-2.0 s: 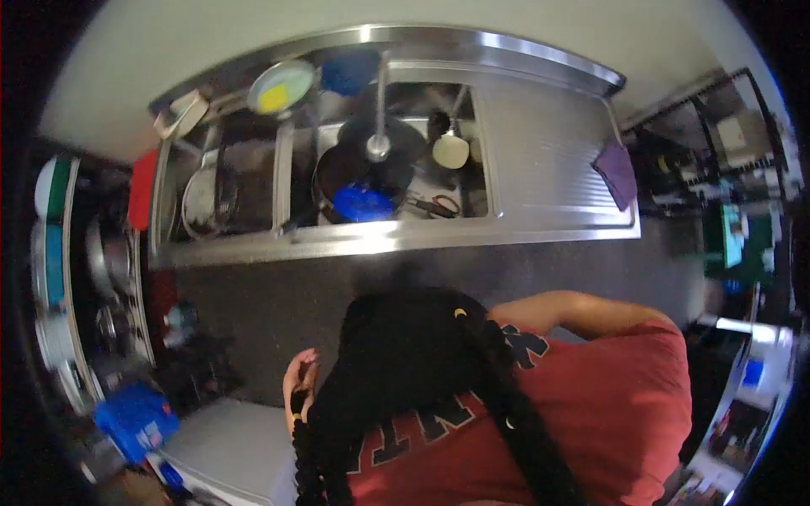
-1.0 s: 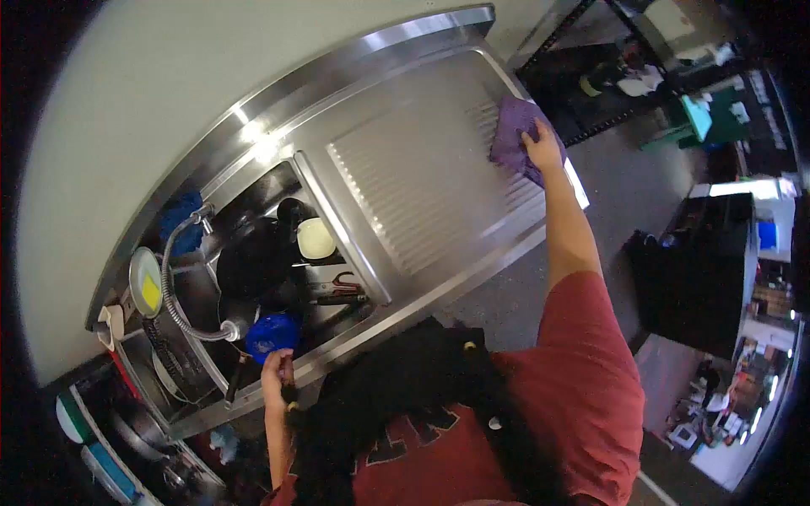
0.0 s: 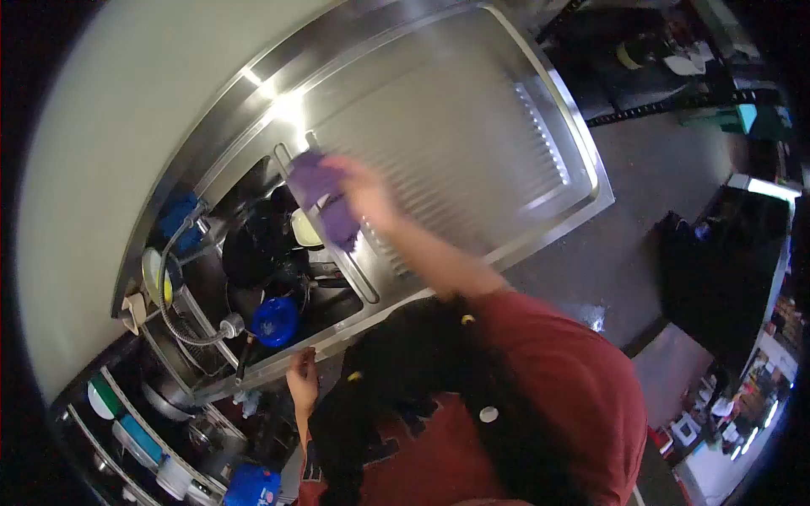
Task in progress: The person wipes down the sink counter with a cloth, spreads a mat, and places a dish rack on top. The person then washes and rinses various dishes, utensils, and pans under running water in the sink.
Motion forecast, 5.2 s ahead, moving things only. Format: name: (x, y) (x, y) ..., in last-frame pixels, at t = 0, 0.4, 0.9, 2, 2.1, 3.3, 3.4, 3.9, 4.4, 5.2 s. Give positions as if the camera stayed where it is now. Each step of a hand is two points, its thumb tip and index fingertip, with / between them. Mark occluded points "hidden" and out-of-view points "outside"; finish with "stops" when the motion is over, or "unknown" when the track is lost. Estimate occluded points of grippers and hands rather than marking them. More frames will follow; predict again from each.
purple cloth: (323, 199) (521, 90) (281, 195) (222, 271) (222, 274) (244, 315) (249, 314) (242, 315) (245, 305) (255, 319)
left hand: (310, 354)/(312, 347) (306, 351)/(308, 344) (266, 371)/(260, 362) (231, 343)/(221, 330) (233, 341)/(223, 330) (225, 311)/(222, 304) (228, 308)/(228, 300) (229, 300)/(247, 292) (237, 294)/(241, 289) (235, 316)/(241, 305)
right hand: (350, 187)/(327, 165) (523, 71)/(527, 53) (291, 221)/(280, 203) (204, 253)/(193, 229) (208, 252)/(195, 235) (265, 319)/(249, 295) (256, 332)/(244, 304) (244, 342)/(234, 316) (259, 326)/(264, 315) (249, 294)/(246, 285)

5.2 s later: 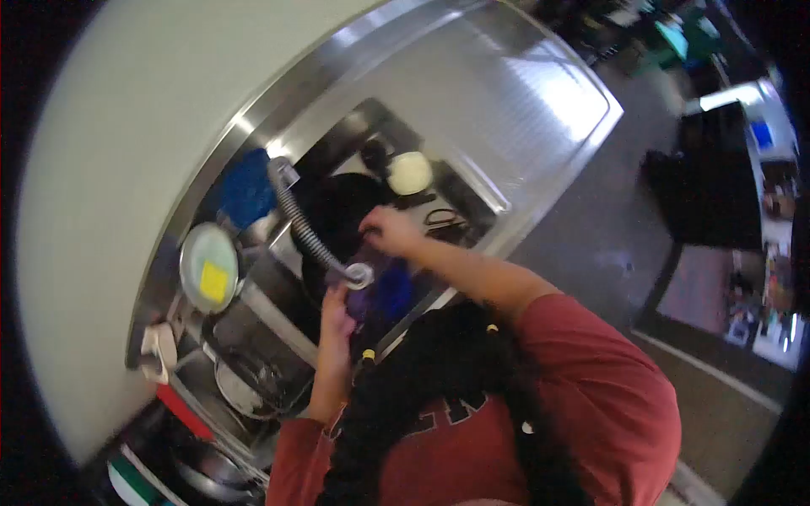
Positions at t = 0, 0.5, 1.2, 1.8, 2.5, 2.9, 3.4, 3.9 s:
purple cloth: (367, 281) (373, 274) (378, 258) (390, 237) (400, 228) (401, 247) (402, 262) (397, 273)
left hand: (344, 276)/(346, 265) (354, 267)/(358, 256) (354, 243)/(366, 244) (384, 220)/(384, 208) (378, 218)/(395, 224) (391, 228)/(403, 241) (420, 245)/(412, 260) (431, 256)/(414, 268)
right hand: (368, 235)/(363, 225) (279, 194)/(281, 182) (407, 266)/(386, 250) (407, 243)/(399, 238) (405, 225)/(413, 218) (383, 279)/(380, 272) (387, 309)/(384, 307) (385, 309)/(385, 305)

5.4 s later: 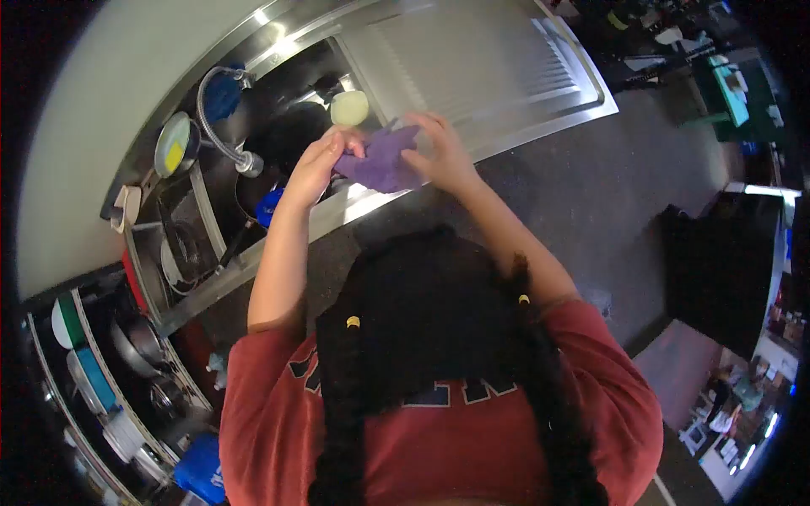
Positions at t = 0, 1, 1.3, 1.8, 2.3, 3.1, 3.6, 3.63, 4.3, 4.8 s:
purple cloth: (382, 159) (395, 150) (382, 144) (389, 165) (421, 186) (439, 182) (445, 144) (449, 143) (512, 99) (554, 73)
left hand: (341, 131)/(357, 155) (380, 92)/(400, 106) (340, 99)/(374, 109) (352, 173)/(348, 154) (378, 188)/(381, 167) (354, 175)/(354, 164) (427, 163)/(440, 131) (429, 160)/(442, 129) (499, 112)/(507, 84) (541, 86)/(541, 61)
right hand: (407, 146)/(410, 114) (421, 184)/(430, 158) (419, 136)/(417, 134) (411, 142)/(412, 127) (474, 192)/(475, 173) (577, 178)/(582, 170) (478, 112)/(517, 110) (481, 109)/(520, 109) (535, 67)/(569, 68) unknown

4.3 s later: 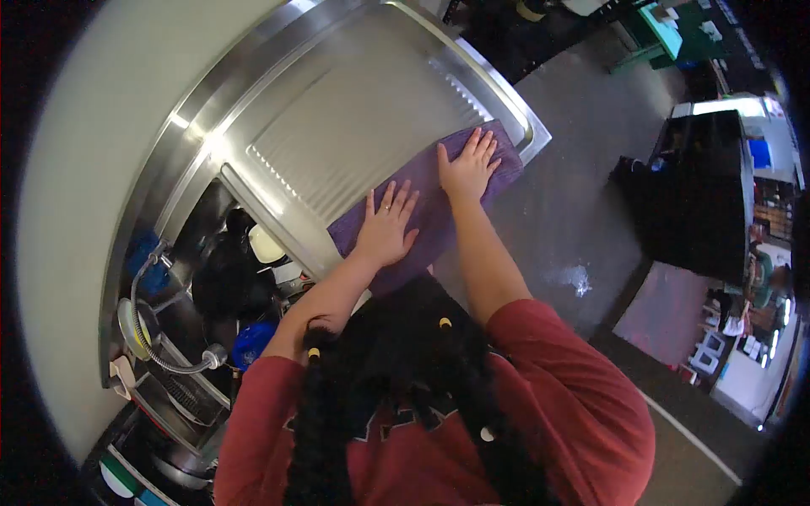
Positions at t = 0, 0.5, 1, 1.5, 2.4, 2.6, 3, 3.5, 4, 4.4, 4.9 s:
purple cloth: (425, 202) (466, 142) (429, 88) (394, 50) (266, 166) (255, 187) (226, 211) (234, 205) (294, 229) (324, 281) (307, 348)
left hand: (415, 226)/(415, 189) (454, 167)/(448, 132) (439, 110)/(420, 81) (407, 59)/(382, 40) (299, 190)/(262, 191) (283, 194)/(246, 201) (255, 205)/(231, 224) (258, 217)/(236, 220) (322, 256)/(296, 247) (345, 312)/(321, 300) (310, 381)/(291, 368)

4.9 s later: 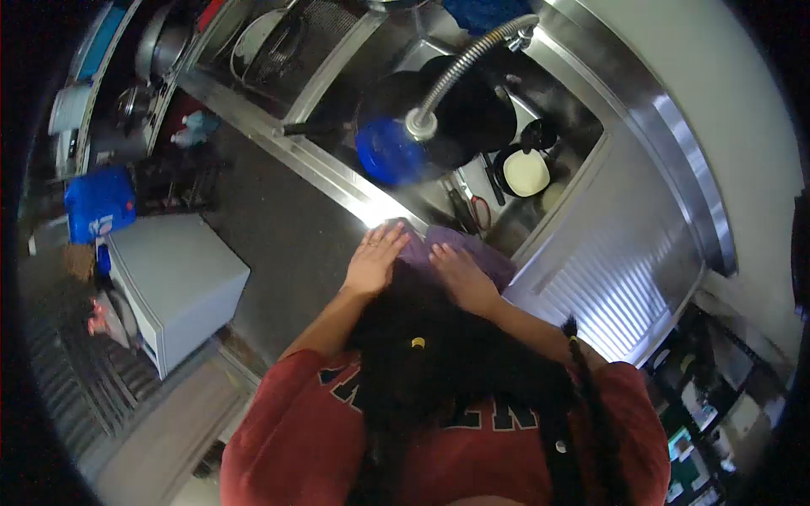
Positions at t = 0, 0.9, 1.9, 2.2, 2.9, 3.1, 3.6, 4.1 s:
purple cloth: (443, 253) (324, 157) (546, 342) (579, 371) (534, 386) (507, 372) (504, 378) (494, 421)
left hand: (390, 254)/(407, 231) (281, 157)/(281, 134) (516, 333)/(536, 320) (565, 368)/(583, 361) (520, 354)/(528, 348) (498, 346)/(514, 340) (481, 346)/(499, 345) (485, 293)/(501, 292)
right hand: (449, 281)/(434, 251) (303, 171)/(292, 145) (535, 367)/(546, 349) (573, 386)/(588, 374) (549, 413)/(559, 402) (505, 399)/(522, 374) (510, 403)/(521, 404) (501, 473)/(505, 479)

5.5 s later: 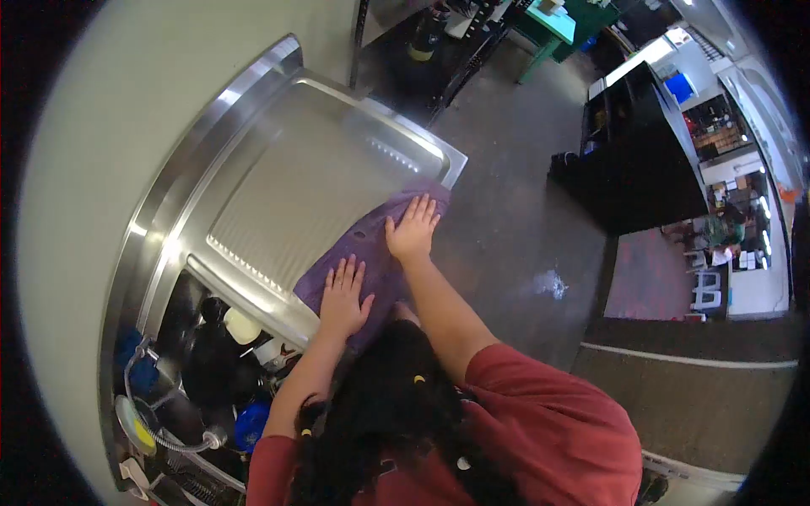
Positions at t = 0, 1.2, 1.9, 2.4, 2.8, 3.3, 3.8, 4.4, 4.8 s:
purple cloth: (373, 259) (324, 135) (259, 148) (190, 240) (160, 286) (151, 299) (194, 237) (285, 295) (317, 301)
left hand: (371, 293)/(361, 260) (335, 171)/(314, 148) (260, 162)/(237, 148) (187, 264)/(174, 262) (167, 304)/(153, 308) (157, 310)/(149, 313) (202, 250)/(194, 252) (315, 320)/(301, 317) (352, 307)/(341, 291)
right hand: (391, 214)/(421, 193) (318, 108)/(328, 82) (252, 128)/(258, 97) (179, 252)/(167, 233) (162, 300)/(159, 287) (152, 308)/(153, 300) (201, 250)/(201, 239) (307, 312)/(293, 301) (320, 308)/(306, 300)

